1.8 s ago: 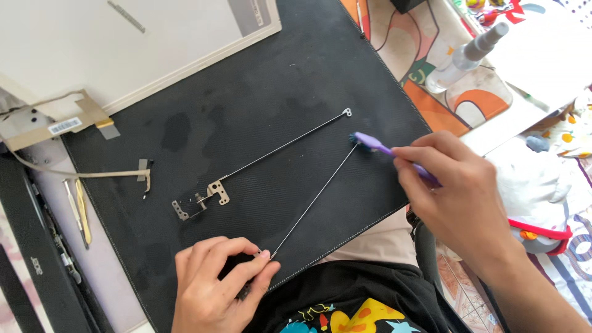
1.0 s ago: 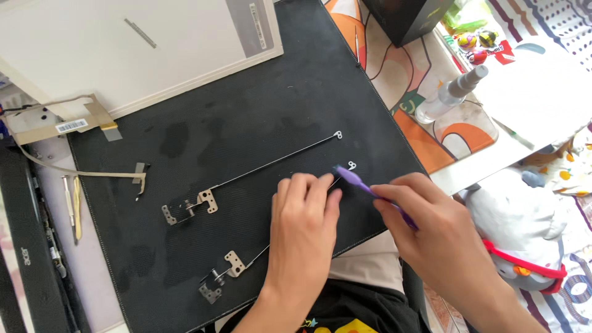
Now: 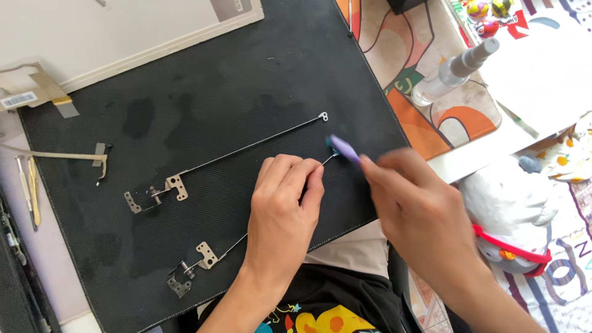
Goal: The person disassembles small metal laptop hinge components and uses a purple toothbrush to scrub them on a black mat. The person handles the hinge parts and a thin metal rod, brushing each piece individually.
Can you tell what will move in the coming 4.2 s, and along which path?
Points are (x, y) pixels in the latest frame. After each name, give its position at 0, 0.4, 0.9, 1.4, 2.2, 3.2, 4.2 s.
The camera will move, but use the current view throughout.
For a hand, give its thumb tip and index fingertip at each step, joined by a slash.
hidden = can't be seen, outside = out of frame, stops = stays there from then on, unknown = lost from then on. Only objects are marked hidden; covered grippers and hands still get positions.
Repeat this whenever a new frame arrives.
purple toothbrush: (363, 163) (364, 162) (345, 187) (223, 271) (220, 278) (212, 273) (242, 289)
metal laptop hinge with long rod: (244, 237) (220, 257) (250, 233) (236, 244) (235, 254) (216, 268) (255, 239)
left hand: (316, 169)/(319, 170) (308, 194)/(291, 156) (194, 295)/(177, 254) (191, 296)/(158, 258) (178, 301)/(173, 291) (180, 291)/(176, 285) (187, 286)/(200, 290)
right hand: (378, 177)/(362, 166) (377, 170)/(363, 156) (350, 191)/(342, 180) (239, 284)/(224, 271) (228, 280)/(218, 276) (205, 275)/(196, 272) (246, 288)/(221, 296)

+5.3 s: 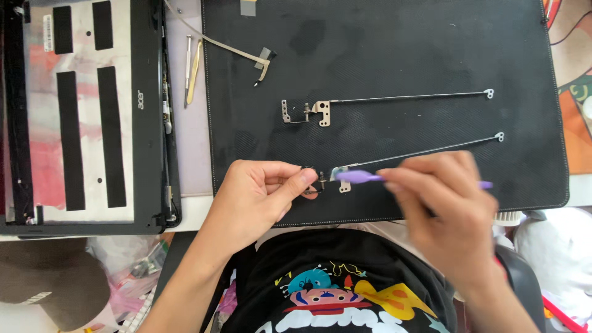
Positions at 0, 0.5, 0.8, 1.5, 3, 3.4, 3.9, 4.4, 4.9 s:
purple toothbrush: (398, 179) (403, 166) (428, 177) (499, 160) (532, 161) (579, 161) (576, 165) (546, 167) (450, 179)
metal laptop hinge with long rod: (400, 157) (395, 153) (398, 152) (403, 157) (416, 153) (427, 153) (431, 150) (436, 151) (423, 151)
left hand: (314, 175)/(320, 185) (308, 176)/(318, 183) (312, 181)/(314, 183) (313, 179)/(314, 176) (326, 190)/(331, 177) (342, 187)/(333, 174) (347, 192)/(344, 187) (354, 194)/(347, 188) (347, 192)/(341, 182)
right hand: (392, 175)/(382, 177) (402, 165)/(397, 166) (424, 179)/(426, 175) (493, 159)/(488, 155) (535, 159)/(531, 155) (562, 156)/(558, 151) (556, 155)/(553, 149) (538, 161)/(528, 155) (454, 183)/(450, 172)

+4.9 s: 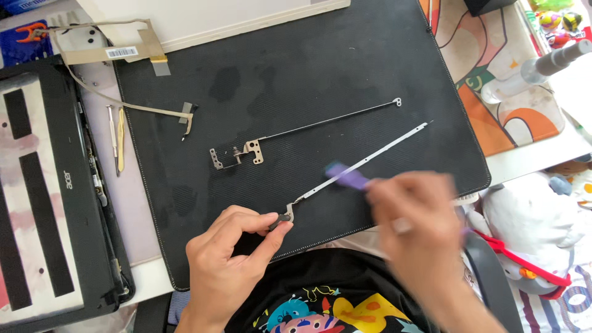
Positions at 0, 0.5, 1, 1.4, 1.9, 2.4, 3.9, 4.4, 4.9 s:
purple toothbrush: (379, 190) (362, 208) (411, 178) (475, 149) (430, 163) (366, 191) (359, 188) (360, 196) (362, 183)
metal laptop hinge with long rod: (344, 173) (363, 166) (362, 164) (364, 166) (366, 162) (362, 164) (350, 174) (354, 172) (344, 183)
left hand: (287, 226)/(276, 220) (300, 218)/(290, 214) (303, 218)/(294, 216) (304, 226)/(303, 230) (298, 219)/(303, 230) (307, 213)/(298, 206) (304, 215)/(289, 211) (306, 215)/(294, 208) (302, 218)/(297, 209)
right hand: (384, 192)/(377, 184) (365, 209)/(358, 199) (421, 186)/(407, 177) (471, 155)/(462, 150) (431, 171)/(424, 165) (366, 191)/(360, 192) (357, 193)/(350, 198) (355, 192)/(347, 192) (366, 181)/(359, 181)

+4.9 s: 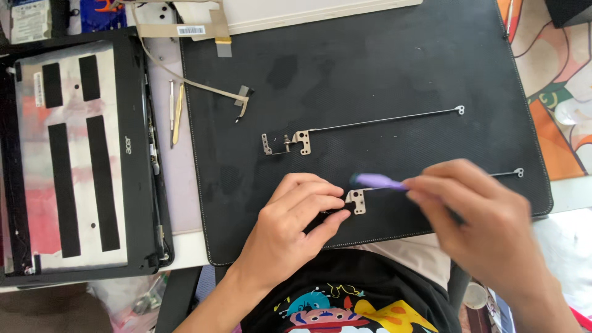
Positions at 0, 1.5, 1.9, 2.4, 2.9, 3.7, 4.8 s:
purple toothbrush: (414, 188) (389, 206) (356, 215) (369, 236) (367, 231) (366, 237) (370, 236)
metal laptop hinge with long rod: (398, 185) (406, 170) (400, 164) (402, 157) (407, 160) (411, 164) (414, 158)
metal laptop hinge with long rod: (361, 123) (361, 123) (361, 123) (351, 111) stops
left hand: (348, 214)/(344, 205) (332, 213)/(319, 179) (336, 216)/(324, 184) (368, 240)/(350, 207) (367, 242)/(350, 208) (364, 240)/(350, 207) (368, 237)/(354, 207)
right hand: (418, 187)/(410, 185) (399, 220)/(386, 202) (361, 231)/(355, 223) (368, 252)/(373, 262) (365, 244)/(377, 266) (365, 250)/(376, 270) (365, 246)/(367, 263)

